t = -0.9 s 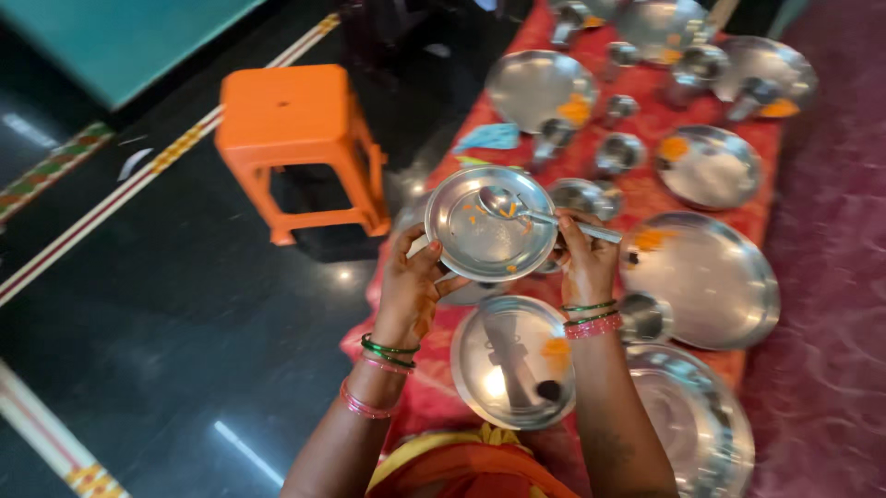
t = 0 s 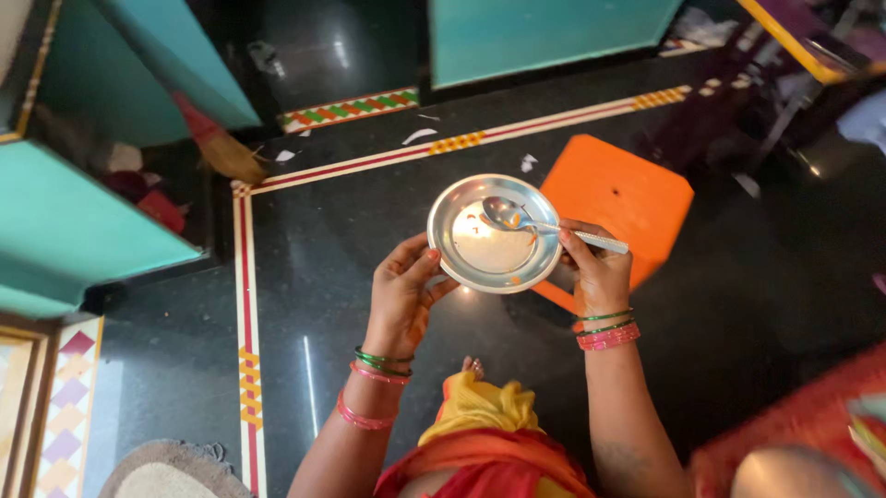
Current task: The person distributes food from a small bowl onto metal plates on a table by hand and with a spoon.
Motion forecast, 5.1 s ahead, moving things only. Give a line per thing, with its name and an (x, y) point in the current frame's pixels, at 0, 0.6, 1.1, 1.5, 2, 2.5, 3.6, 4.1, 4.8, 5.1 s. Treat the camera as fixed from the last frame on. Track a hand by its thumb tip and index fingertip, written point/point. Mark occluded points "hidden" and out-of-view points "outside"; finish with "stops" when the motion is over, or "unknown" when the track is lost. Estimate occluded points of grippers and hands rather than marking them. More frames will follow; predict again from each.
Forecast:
small shallow steel bowl: (494, 234) (367, 1) outside outside outside outside outside outside outside outside
steel spoon: (545, 228) (421, 36) outside outside outside outside outside outside outside outside
left hand: (433, 252)/(439, 236) (331, 58)/(334, 49) outside outside outside outside outside outside outside outside
right hand: (565, 232)/(566, 226) (435, 40)/(438, 34) outside outside outside outside outside outside outside outside

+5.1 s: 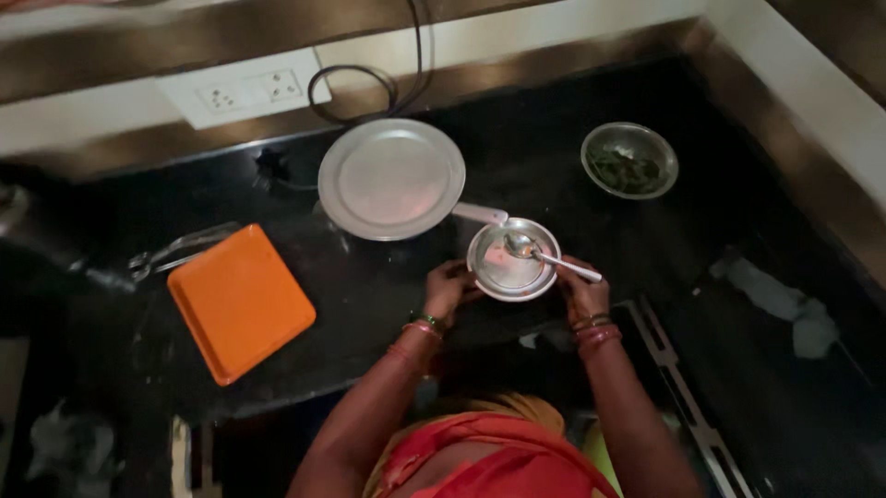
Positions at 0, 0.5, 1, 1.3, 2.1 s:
small shallow steel bowl: (514, 259) (517, 230) (515, 230) (515, 230) hidden
steel spoon: (548, 259) (548, 233) (542, 243) (539, 246) hidden
left hand: (474, 273)/(473, 262) (483, 247)/(482, 237) (347, 303)/(356, 304) (470, 318)/(478, 330) outside
right hand: (559, 269)/(565, 260) (561, 238)/(568, 230) (571, 266)/(579, 256) (593, 296)/(612, 280) unknown

